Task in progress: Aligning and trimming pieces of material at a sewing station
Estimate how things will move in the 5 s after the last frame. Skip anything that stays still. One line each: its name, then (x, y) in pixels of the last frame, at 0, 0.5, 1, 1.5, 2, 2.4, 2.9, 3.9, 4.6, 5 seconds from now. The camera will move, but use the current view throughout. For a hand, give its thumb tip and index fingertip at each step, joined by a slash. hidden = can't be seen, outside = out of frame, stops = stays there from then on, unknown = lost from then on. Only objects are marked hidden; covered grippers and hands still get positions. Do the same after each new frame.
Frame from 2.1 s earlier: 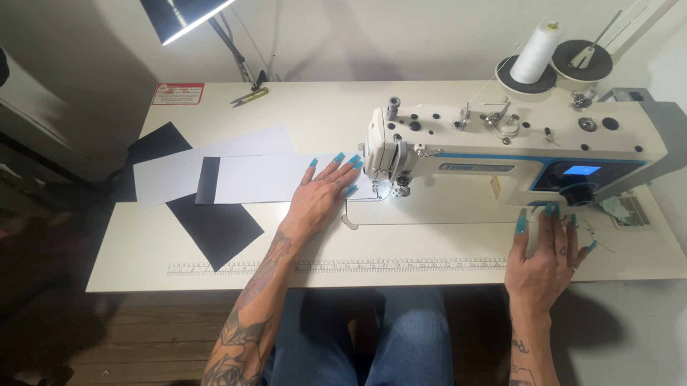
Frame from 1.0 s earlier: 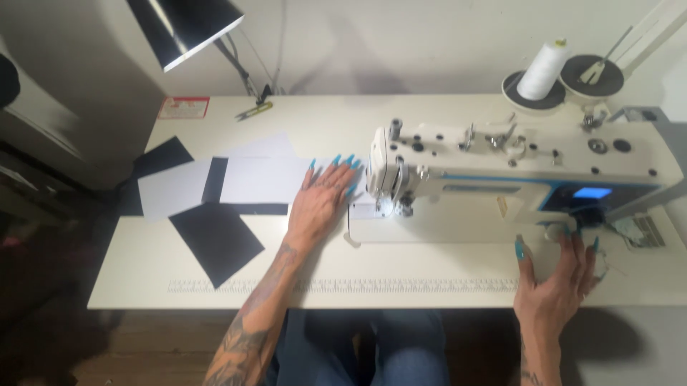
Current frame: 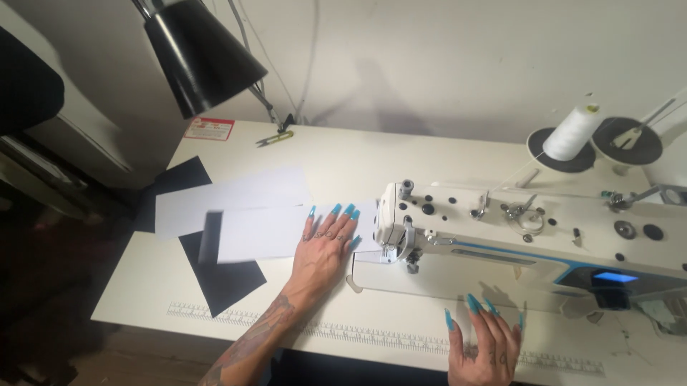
stitched white and black fabric piece: (288, 233) (305, 316) (318, 329) (316, 340) (311, 337) (319, 333) (356, 337) (377, 343) (347, 372) (320, 344)
left hand: (353, 241)/(355, 215) (343, 287)/(312, 260) (338, 279)/(315, 276) (327, 264)/(306, 261) (310, 270)/(285, 267) (311, 291)/(286, 292) (334, 315)/(308, 310) (367, 326)/(340, 314) (330, 361)/(303, 348) (297, 322)/(272, 314)
right hand: (454, 322)/(474, 316) (446, 323)/(463, 316) (336, 353)/(346, 307) (336, 357)/(341, 311) (321, 351)/(322, 326) (343, 348)/(344, 330) (398, 286)/(394, 281) (401, 295)/(402, 307) (371, 327)/(373, 338) (284, 183)/(273, 165)

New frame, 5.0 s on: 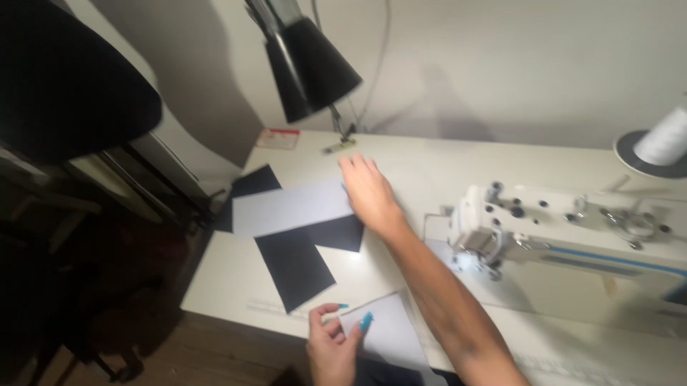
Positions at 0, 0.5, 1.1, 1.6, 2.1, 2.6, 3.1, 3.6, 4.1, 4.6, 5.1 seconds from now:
stitched white and black fabric piece: (389, 341) (380, 326) (393, 338) (391, 330) (393, 327) (396, 328) (393, 330) (395, 338) (395, 339) (395, 342) (403, 349)
yellow thread snips: (339, 147) (340, 155) (456, 332) (425, 306) (424, 290) (414, 290) (407, 282) (421, 297) (424, 313) (416, 301) (450, 340)
left hand: (366, 318)/(340, 309) (361, 307)/(336, 303) (367, 313)/(360, 305) (368, 313)/(358, 307) (368, 308)/(359, 305) (370, 307)/(360, 305) (369, 309)/(359, 306) (372, 314)/(360, 312) (370, 318)/(358, 316) (369, 320)/(356, 317) (381, 329)/(367, 320)
right hand: (352, 182)/(342, 165) (344, 158)/(345, 149) (460, 327)/(437, 329) (428, 303)/(427, 330) (427, 286)/(424, 314) (419, 286)/(417, 307) (410, 282)/(400, 297) (426, 297)/(431, 324) (428, 308)/(438, 337) (419, 299)/(417, 321) (455, 326)/(443, 362)

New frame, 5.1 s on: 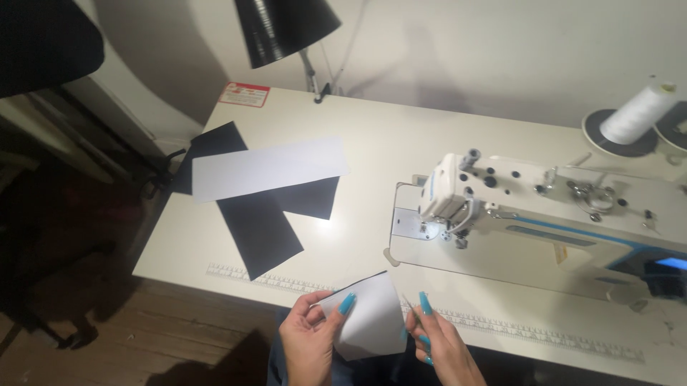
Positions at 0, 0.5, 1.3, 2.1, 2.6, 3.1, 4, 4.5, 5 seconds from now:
stitched white and black fabric piece: (368, 321) (363, 323) (361, 322) (356, 328) (360, 329) (382, 352) outside outside outside
yellow thread snips: (414, 312) (390, 286) (394, 284) (379, 287) (407, 291) (434, 362) (403, 360) (450, 348) (420, 369)
left hand: (348, 302)/(334, 293) (340, 303)/(326, 299) (335, 304)/(320, 299) (338, 306)/(321, 304) (339, 307)/(319, 299) (373, 328)/(354, 282) (390, 354)/(387, 350) outside/(386, 364) (369, 329)/(381, 334)
right hand: (420, 299)/(406, 332) (393, 282)/(398, 307) (397, 282)/(401, 304) (381, 275)/(388, 305) (410, 284)/(402, 310) (406, 364)/(410, 364) outside/(373, 359) (427, 337)/(427, 361) (385, 358)/(409, 380)

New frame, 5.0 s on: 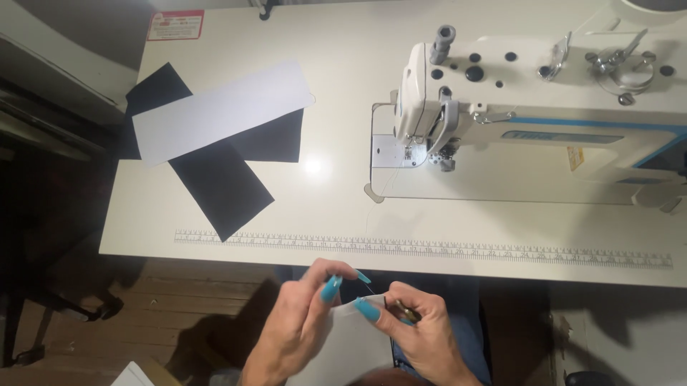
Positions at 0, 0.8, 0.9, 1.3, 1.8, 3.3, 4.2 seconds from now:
stitched white and black fabric piece: (352, 345) (329, 366) (333, 370) (368, 346) (371, 353) outside outside
yellow thread snips: (406, 312) (579, 230) (638, 234) (421, 331) (419, 337) (478, 292) outside
left hand: (333, 283)/(356, 282) (364, 346)/(353, 334) (364, 323)/(351, 336) (367, 288)/(342, 319) (373, 378)/(376, 325) outside/(354, 385) outside
right hand: (366, 306)/(395, 325) (548, 222)/(548, 229) (611, 216)/(608, 218) (379, 336)/(406, 346) (387, 345)/(393, 354) (451, 285)/(450, 281) outside/(422, 371)

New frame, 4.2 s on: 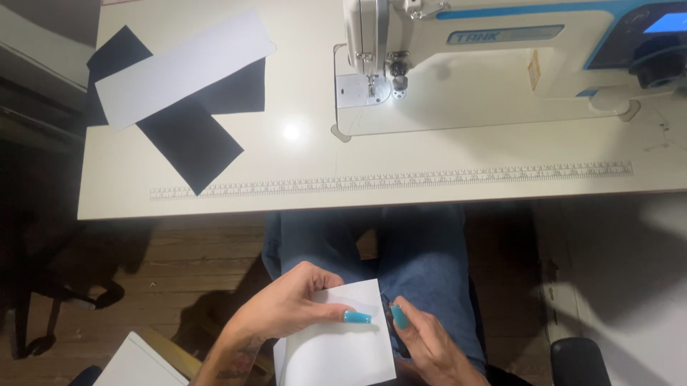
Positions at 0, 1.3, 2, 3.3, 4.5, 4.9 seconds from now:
stitched white and black fabric piece: (338, 341) (323, 342) (317, 352) (315, 357) (314, 356) (319, 346)
yellow thread snips: (396, 316) (423, 321) (387, 314) (390, 314) (388, 302) (472, 260)
left hand: (356, 314)/(349, 318) (348, 315)/(324, 321) (341, 320)/(350, 318) (331, 326)/(354, 312) (332, 326)/(355, 312) (338, 309)/(335, 305)
right hand: (399, 314)/(400, 300) (413, 314)/(414, 334) (382, 329)/(397, 324) (385, 329)/(401, 322) (390, 309)/(407, 306) (473, 260)/(477, 294)

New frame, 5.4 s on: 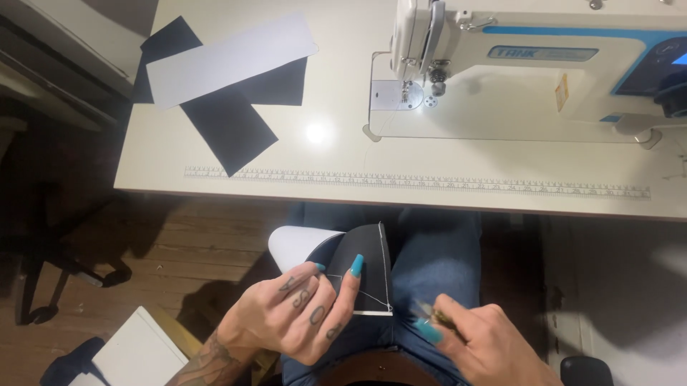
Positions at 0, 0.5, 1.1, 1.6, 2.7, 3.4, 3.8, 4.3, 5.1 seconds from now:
stitched white and black fabric piece: (341, 268) (337, 267) (350, 280) (358, 281) (390, 288) (356, 319) (351, 320) (351, 326) (355, 361)
yellow thread snips: (438, 317) (415, 319) (420, 341) (414, 334) (399, 336) (433, 270) (428, 273) (421, 270) (409, 292)
left hand: (353, 306)/(358, 273) (351, 293)/(359, 276) (365, 300)/(372, 287) (375, 298)/(379, 286) (376, 270)/(372, 267) (374, 284)/(365, 296) (372, 289)/(349, 303) (374, 293)/(362, 303) (398, 330)/(380, 335)
right hand: (429, 329)/(448, 341) (405, 333)/(432, 337) (416, 362)/(436, 354) (413, 354)/(435, 340) (407, 349)/(425, 323) (421, 286)/(466, 273) (422, 288)/(456, 270) (420, 288)/(448, 269) (409, 311)/(436, 290)

